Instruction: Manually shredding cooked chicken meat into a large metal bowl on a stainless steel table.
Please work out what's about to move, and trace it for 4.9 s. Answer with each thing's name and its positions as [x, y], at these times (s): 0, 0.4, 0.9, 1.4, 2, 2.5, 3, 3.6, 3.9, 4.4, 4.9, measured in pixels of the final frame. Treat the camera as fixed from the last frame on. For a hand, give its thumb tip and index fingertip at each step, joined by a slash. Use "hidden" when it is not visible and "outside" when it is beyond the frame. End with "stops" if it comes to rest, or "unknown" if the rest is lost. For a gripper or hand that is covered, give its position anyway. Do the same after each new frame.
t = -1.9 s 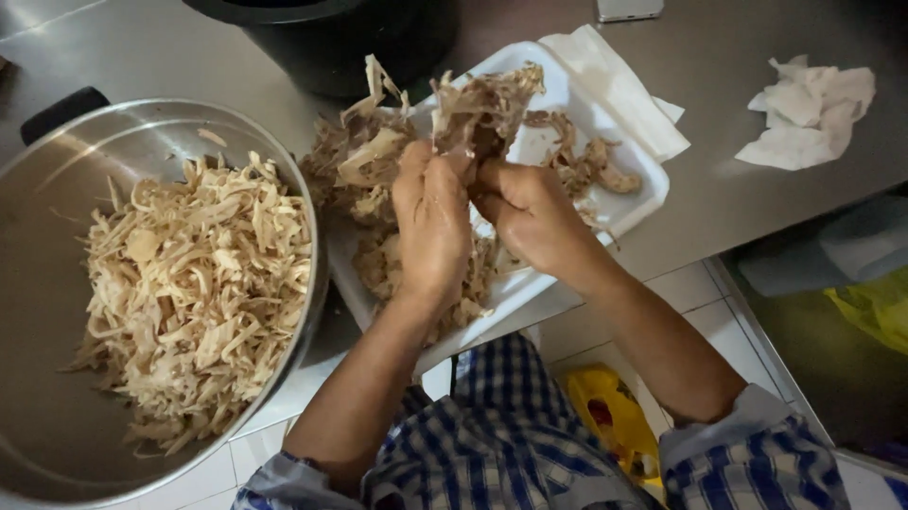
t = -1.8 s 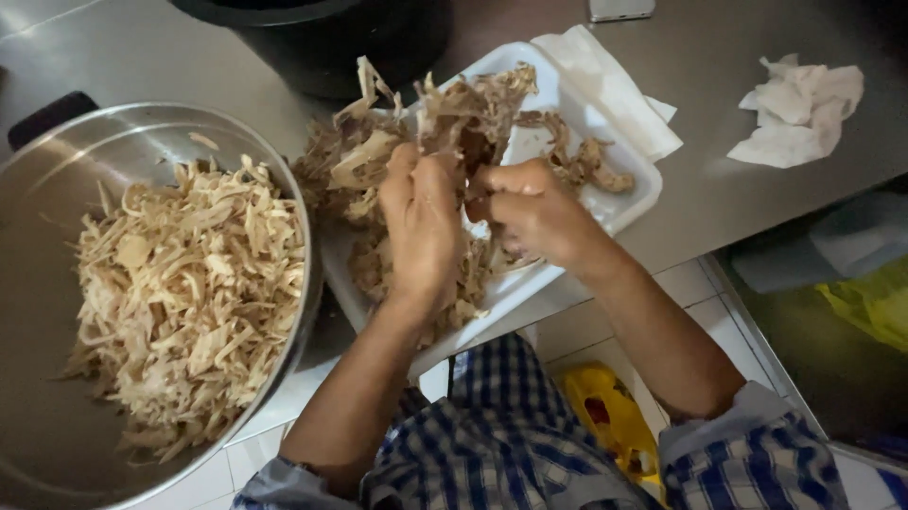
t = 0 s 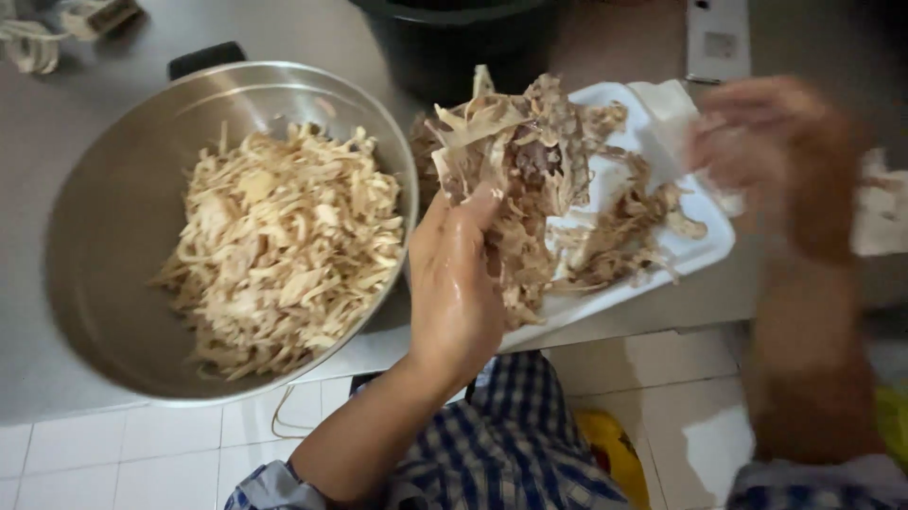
bony cooked chicken carcass piece: [522, 163] [356, 196] [277, 209] [258, 184] [265, 206] [263, 204] [270, 206] [302, 189] [298, 190] [268, 205] [301, 220]
left hand: [478, 232]/[500, 178] [250, 221]/[323, 270] [205, 156]/[255, 185] [156, 235]/[192, 244] [268, 266]/[267, 281] [260, 250]/[266, 267] [234, 253]/[230, 276] [226, 250]/[250, 266] [221, 244]/[232, 251] [217, 225]/[212, 184] [236, 215]/[174, 162]
right hand: [732, 118]/[726, 100] [404, 209]/[383, 167] [315, 187]/[289, 103] [299, 184]/[280, 135] [297, 212]/[284, 204] [299, 215]/[280, 202] [308, 206]/[286, 195] [344, 181]/[326, 177] [339, 187]/[319, 181] [330, 212]/[287, 163] [300, 199]/[296, 198]

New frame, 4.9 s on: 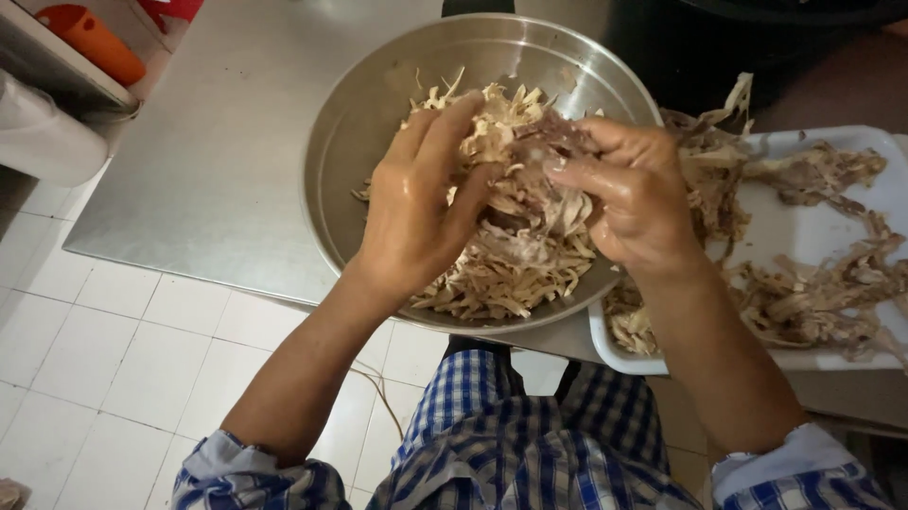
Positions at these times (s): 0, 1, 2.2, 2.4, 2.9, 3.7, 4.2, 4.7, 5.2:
bony cooked chicken carcass piece: [542, 184] [531, 199] [552, 205] [560, 208] [553, 206] [615, 148] [637, 141] [593, 168] [573, 195]
left hand: [491, 163]/[475, 98] [492, 160]/[489, 134] [511, 178]/[513, 173] [509, 185]/[510, 179] [517, 174]/[511, 165] [428, 156]/[426, 189] [465, 191]/[464, 220] [506, 128]/[518, 71] [540, 154]/[533, 166]
right hand: [550, 163]/[548, 162] [538, 153]/[528, 146] [527, 195]/[527, 191] [537, 201]/[535, 199] [537, 196]/[552, 206] [644, 153]/[619, 142] [683, 132]/[650, 135] [612, 157]/[600, 161] [576, 190]/[571, 201]

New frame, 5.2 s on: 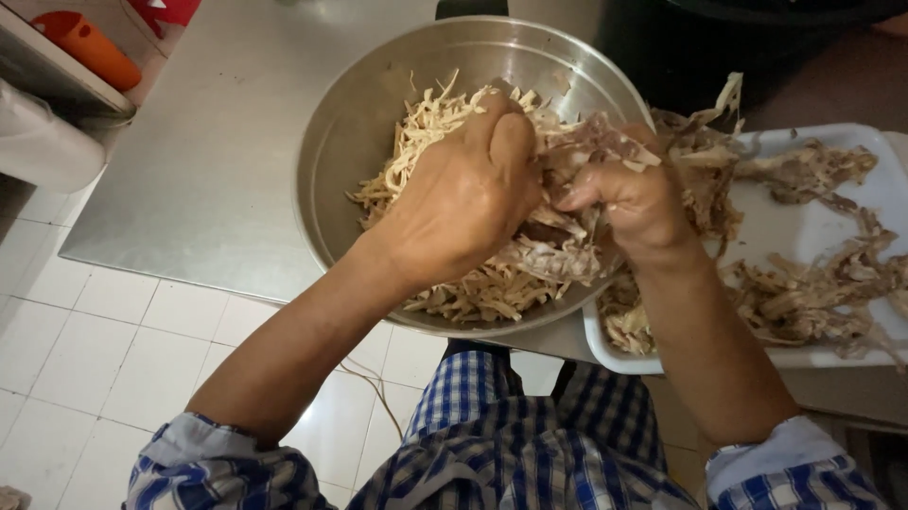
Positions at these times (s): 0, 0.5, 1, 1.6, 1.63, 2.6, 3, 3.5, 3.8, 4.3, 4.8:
bony cooked chicken carcass piece: [565, 195] [550, 198] [542, 149] [542, 153] [539, 153] [535, 198] [533, 211] [522, 207] [535, 186] [518, 166] [489, 170]
left hand: [530, 156]/[524, 168] [487, 159]/[500, 177] [492, 133]/[489, 161] [500, 146]/[483, 149] [501, 152]/[475, 143] [511, 160]/[523, 155] [514, 157]/[512, 178] [499, 137]/[511, 158] [458, 118]/[479, 148] [441, 138]/[497, 194] [475, 189]/[471, 148]
right hand: [569, 191]/[564, 202] [555, 195]/[559, 217] [625, 153]/[588, 117] [599, 150]/[561, 132] [596, 149]/[563, 127] [556, 210]/[548, 161] [555, 211]/[546, 184] [552, 208]/[530, 169] [562, 184]/[569, 185] [516, 197]/[529, 151] [556, 178]/[528, 132]

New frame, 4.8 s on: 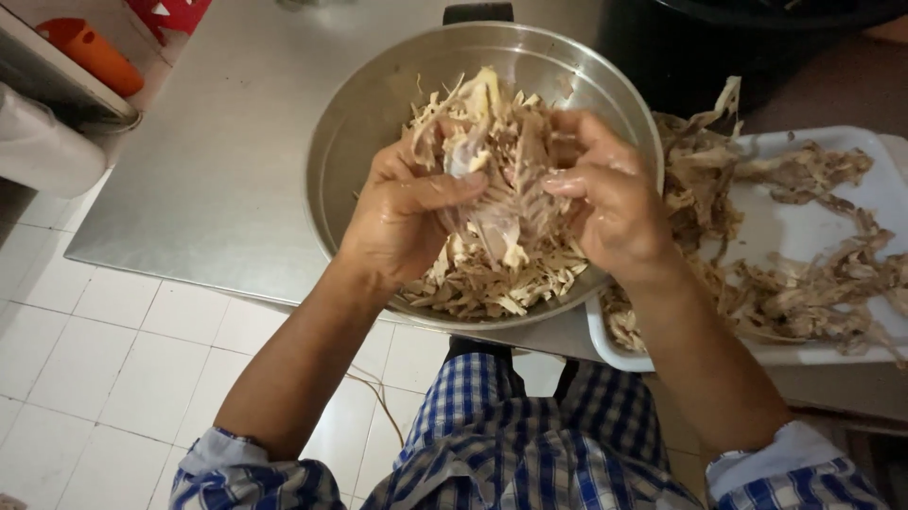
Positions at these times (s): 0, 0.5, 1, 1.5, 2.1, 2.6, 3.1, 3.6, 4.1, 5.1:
bony cooked chicken carcass piece: [497, 170] [507, 162] [532, 155] [532, 162] [522, 168] [529, 163] [537, 155] [551, 147] [562, 136] [542, 160]
left hand: [483, 189]/[479, 148] [497, 180]/[493, 166] [500, 167]/[468, 144] [498, 155]/[479, 149] [480, 166]/[471, 174] [490, 163]/[485, 167] [460, 146]/[480, 112] [489, 143]/[469, 139] [509, 178]/[515, 206] [494, 240]/[492, 257]
right hand: [562, 178]/[534, 134] [569, 174]/[557, 156] [565, 193]/[567, 192] [546, 199]/[551, 199] [540, 219]/[543, 199] [551, 227]/[552, 193] [578, 184]/[585, 221] [568, 185]/[566, 136] [572, 186]/[573, 130] [583, 191]/[591, 180]

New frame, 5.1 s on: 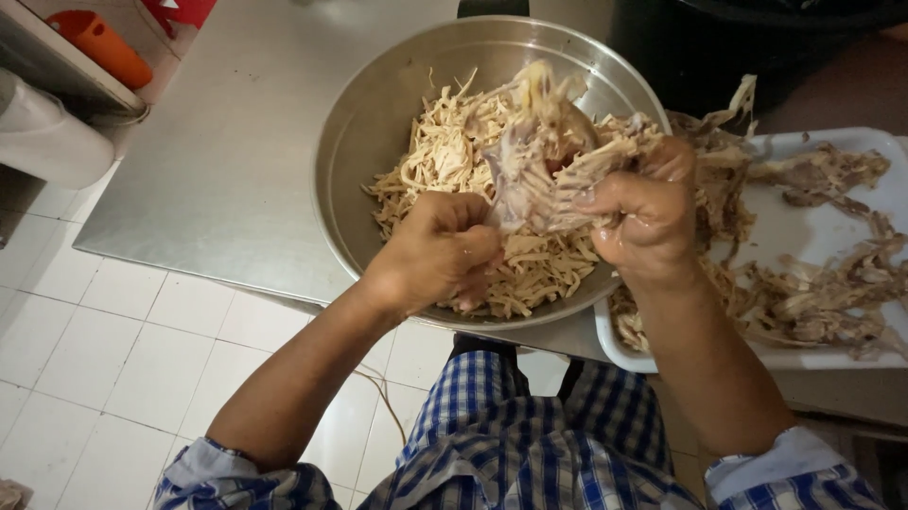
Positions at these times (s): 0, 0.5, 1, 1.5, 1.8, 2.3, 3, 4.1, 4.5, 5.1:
bony cooked chicken carcass piece: [553, 159] [575, 141] [557, 156] [558, 156] [566, 155] [524, 193] [536, 187] [543, 163] [537, 165] [525, 176]
left hand: [503, 239]/[501, 256] [456, 185]/[454, 183] [485, 136]/[498, 150] [472, 134]/[494, 161] [469, 178]/[473, 193] [448, 181]/[458, 174] [497, 236]/[497, 215] [469, 154]/[469, 170] [477, 142]/[472, 144] [465, 162]/[496, 146]
right hand: [594, 191]/[603, 179] [605, 184]/[620, 199] [600, 195]/[612, 206] [585, 208]/[598, 194] [574, 218]/[588, 192] [561, 264]/[567, 197] [566, 276]/[583, 194] [549, 208]/[578, 95] [526, 142]/[544, 144] [502, 185]/[499, 158]

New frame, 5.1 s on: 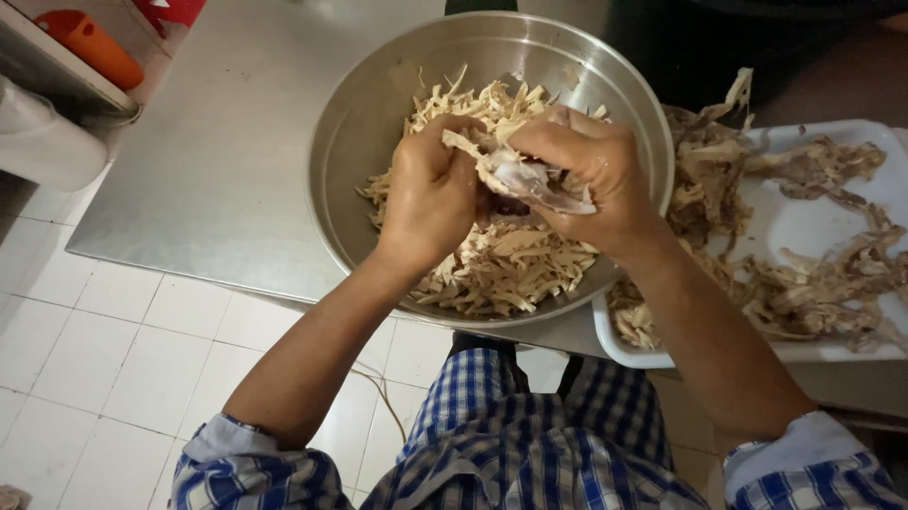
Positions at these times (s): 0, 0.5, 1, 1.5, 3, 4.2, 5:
bony cooked chicken carcass piece: [522, 173] [529, 159] [539, 146] [531, 154] [530, 163] [528, 190] [897, 162]
left hand: [461, 158]/[492, 142] [433, 153]/[470, 132] [517, 172]/[513, 177] [488, 156]/[488, 182] [457, 131]/[460, 101] [471, 120]/[489, 150] [413, 153]/[415, 144]
right hand: [499, 182]/[495, 154] [524, 166]/[530, 159] [525, 142]/[534, 154] [529, 153]/[527, 172] [529, 159]/[534, 190] [532, 169]/[535, 186] outside

